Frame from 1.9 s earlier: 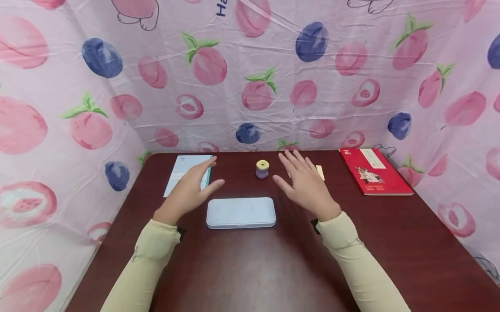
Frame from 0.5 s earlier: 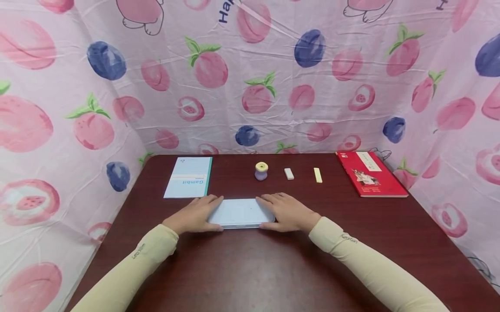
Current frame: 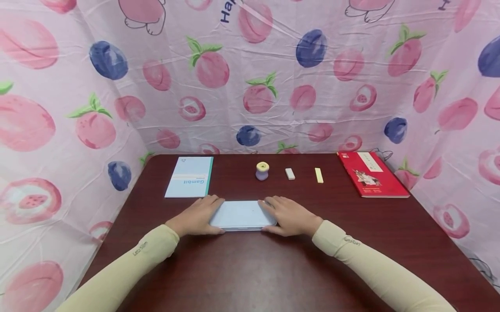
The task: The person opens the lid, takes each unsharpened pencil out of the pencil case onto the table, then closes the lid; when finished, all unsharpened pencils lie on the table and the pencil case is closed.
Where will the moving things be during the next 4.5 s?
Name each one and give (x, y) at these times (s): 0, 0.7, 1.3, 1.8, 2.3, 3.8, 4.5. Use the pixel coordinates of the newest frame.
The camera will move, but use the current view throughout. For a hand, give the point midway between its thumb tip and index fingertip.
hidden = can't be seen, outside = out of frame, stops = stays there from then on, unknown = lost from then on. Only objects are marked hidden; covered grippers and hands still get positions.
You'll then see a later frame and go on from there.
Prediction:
right hand: (265, 215) (266, 215) (267, 214) (268, 211) (269, 204) (269, 185) (269, 187)

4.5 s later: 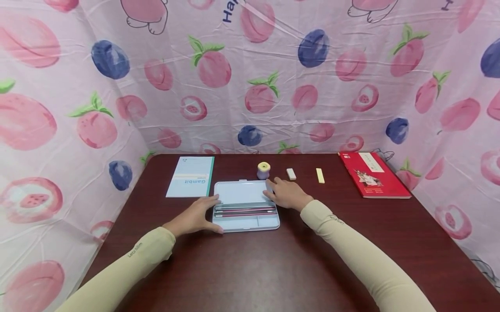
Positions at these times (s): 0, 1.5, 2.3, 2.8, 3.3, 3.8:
right hand: (270, 187) (273, 208) stops

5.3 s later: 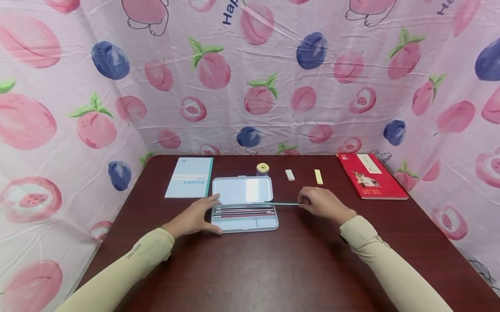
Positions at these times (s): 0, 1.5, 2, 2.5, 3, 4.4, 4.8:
green pencil: (273, 204) (299, 203) stops
right hand: (306, 206) (330, 206) (331, 207) (329, 207) (329, 207) (286, 202) (278, 205)

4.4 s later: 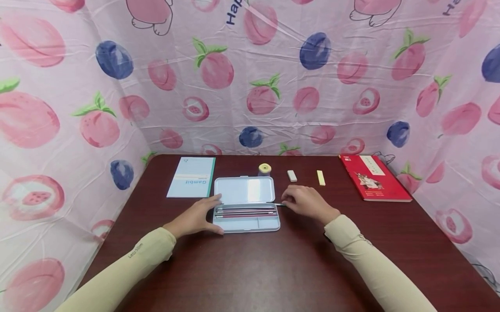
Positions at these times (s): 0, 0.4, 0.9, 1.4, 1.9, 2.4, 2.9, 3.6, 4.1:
right hand: (288, 202) (280, 206) (277, 206) (275, 210) stops

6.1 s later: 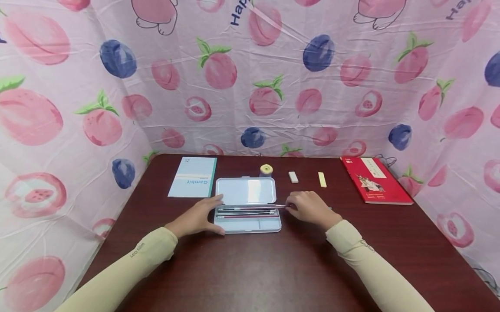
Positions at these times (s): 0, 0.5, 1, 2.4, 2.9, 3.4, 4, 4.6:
pink pencil: (260, 208) (270, 208) (281, 208) (307, 213) (308, 216) stops
right hand: (292, 209) (301, 210) (311, 211) (336, 215) (336, 218) (335, 220) (329, 214) (300, 207)

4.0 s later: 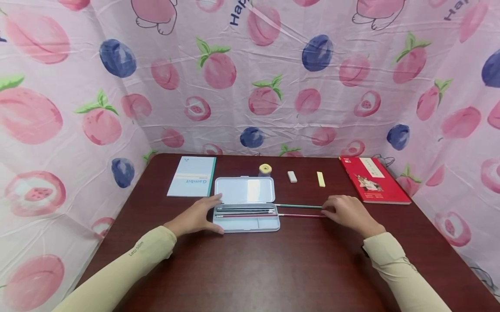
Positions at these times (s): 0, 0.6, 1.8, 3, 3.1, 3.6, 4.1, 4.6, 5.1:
dark gray pencil: hidden (245, 210) (245, 210) (245, 211) (245, 211) (246, 209) (248, 210) (255, 209) (267, 210)
right hand: (327, 213) (299, 206) (277, 212) (276, 212) (276, 212) (277, 211) (279, 209) (287, 209) (298, 212)

